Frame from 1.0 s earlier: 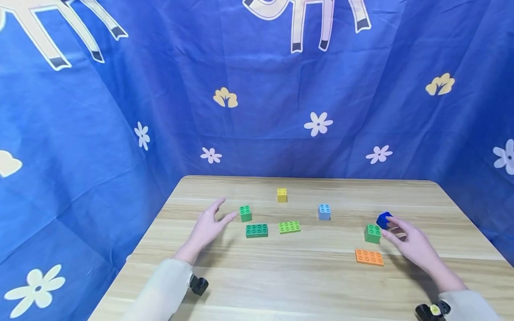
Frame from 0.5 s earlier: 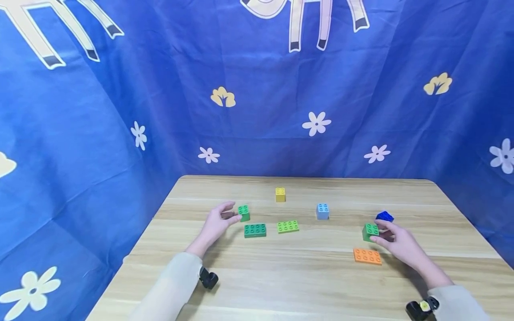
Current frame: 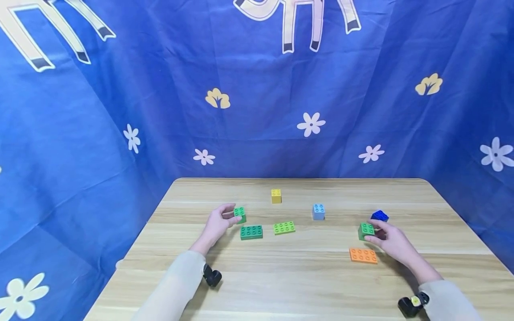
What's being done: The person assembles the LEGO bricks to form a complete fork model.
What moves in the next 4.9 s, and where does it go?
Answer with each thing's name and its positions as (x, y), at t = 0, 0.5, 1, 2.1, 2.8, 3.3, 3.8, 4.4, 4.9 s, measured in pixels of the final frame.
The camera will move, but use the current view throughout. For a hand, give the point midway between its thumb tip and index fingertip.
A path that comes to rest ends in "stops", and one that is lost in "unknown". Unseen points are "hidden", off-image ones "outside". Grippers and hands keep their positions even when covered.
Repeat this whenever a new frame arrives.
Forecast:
green square LEGO brick: (240, 215) (240, 214) (238, 215) (269, 236) (291, 254) (297, 259) (297, 261) (298, 266) (298, 268)
green square LEGO brick: (366, 232) (366, 231) (366, 229) (347, 237) (330, 245) (317, 246) (307, 249) (300, 254) (299, 253)
left hand: (224, 211) (225, 213) (223, 212) (254, 236) (278, 254) (283, 260) stops
right hand: (354, 230) (355, 229) (354, 226) (334, 236) (317, 244) (302, 246) (292, 250) (285, 255) (284, 254)

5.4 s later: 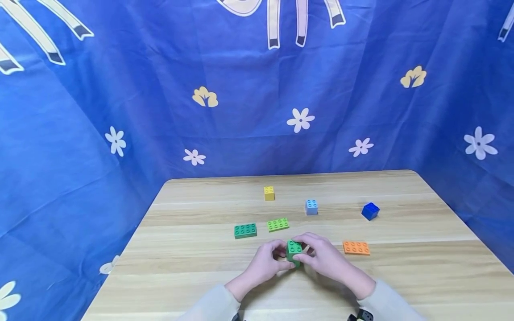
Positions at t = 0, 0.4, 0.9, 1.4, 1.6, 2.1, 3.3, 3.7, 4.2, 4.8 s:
green square LEGO brick: (295, 264) (294, 264) (294, 264) (291, 264) (284, 260) (262, 253) (203, 237) (195, 238) stops
green square LEGO brick: (295, 251) (293, 250) (293, 250) (290, 249) (282, 248) (258, 242) (199, 227) (190, 228) stops
left hand: (280, 259) (280, 259) (281, 259) (276, 259) (269, 257) (247, 250) (186, 236) (177, 237) (174, 238) (170, 242)
right hand: (279, 251) (278, 252) (278, 252) (277, 250) (281, 247) (301, 241) (350, 230) (359, 230) stops

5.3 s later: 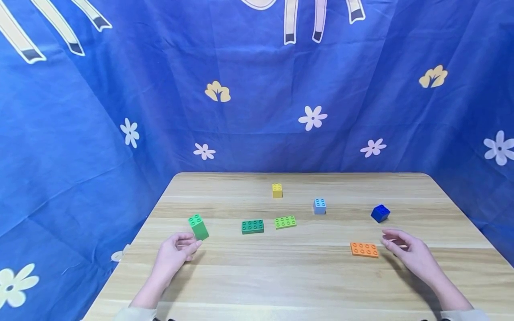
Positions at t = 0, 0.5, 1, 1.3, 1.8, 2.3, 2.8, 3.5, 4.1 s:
left hand: (183, 239) (195, 244) (211, 244) (220, 240) (235, 238) (250, 233) (260, 228) (265, 225) (268, 224)
right hand: (371, 236) (370, 238) (368, 240) (367, 243) (363, 246) (359, 247) (357, 248) stops

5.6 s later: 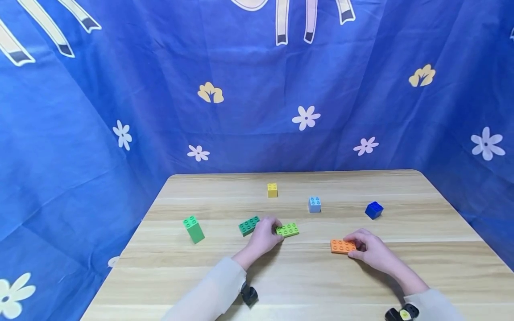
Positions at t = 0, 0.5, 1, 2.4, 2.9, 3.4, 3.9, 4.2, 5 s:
lime green flat LEGO plate: (288, 230) (286, 240) (288, 251) stops
orange flat LEGO plate: (343, 247) (329, 246) (317, 250) (311, 253) stops
left hand: (269, 234) (267, 244) (268, 254) (270, 256) stops
right hand: (333, 248) (319, 249) (306, 252) (302, 255) (314, 248) (334, 239) (348, 232) (353, 230) (365, 221)

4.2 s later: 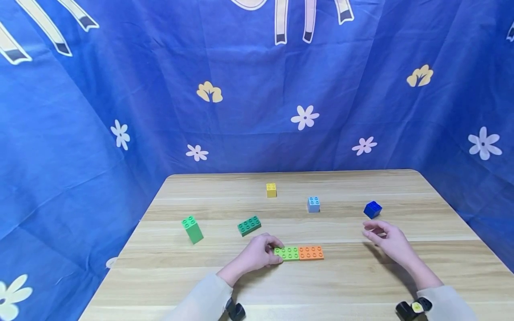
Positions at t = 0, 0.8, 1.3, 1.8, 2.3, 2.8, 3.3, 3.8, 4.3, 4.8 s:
dark blue square LEGO brick: (373, 210) (373, 210) (373, 210) (373, 210) (372, 210) (371, 210) (361, 214) (346, 222) (332, 236) (325, 245)
right hand: (352, 229) (363, 220) (369, 214) (366, 206) (362, 206) (360, 208) (350, 212) (336, 221) (321, 236) (313, 245)

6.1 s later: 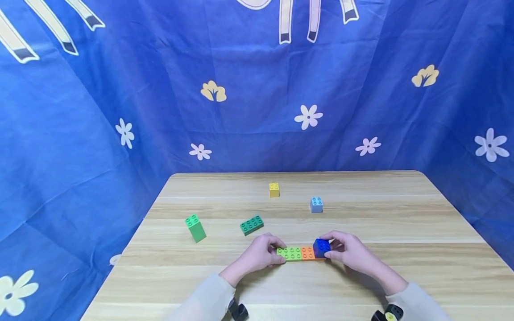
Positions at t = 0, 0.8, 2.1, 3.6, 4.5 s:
right hand: (309, 248) (309, 249) (307, 248) (317, 224) (313, 207)

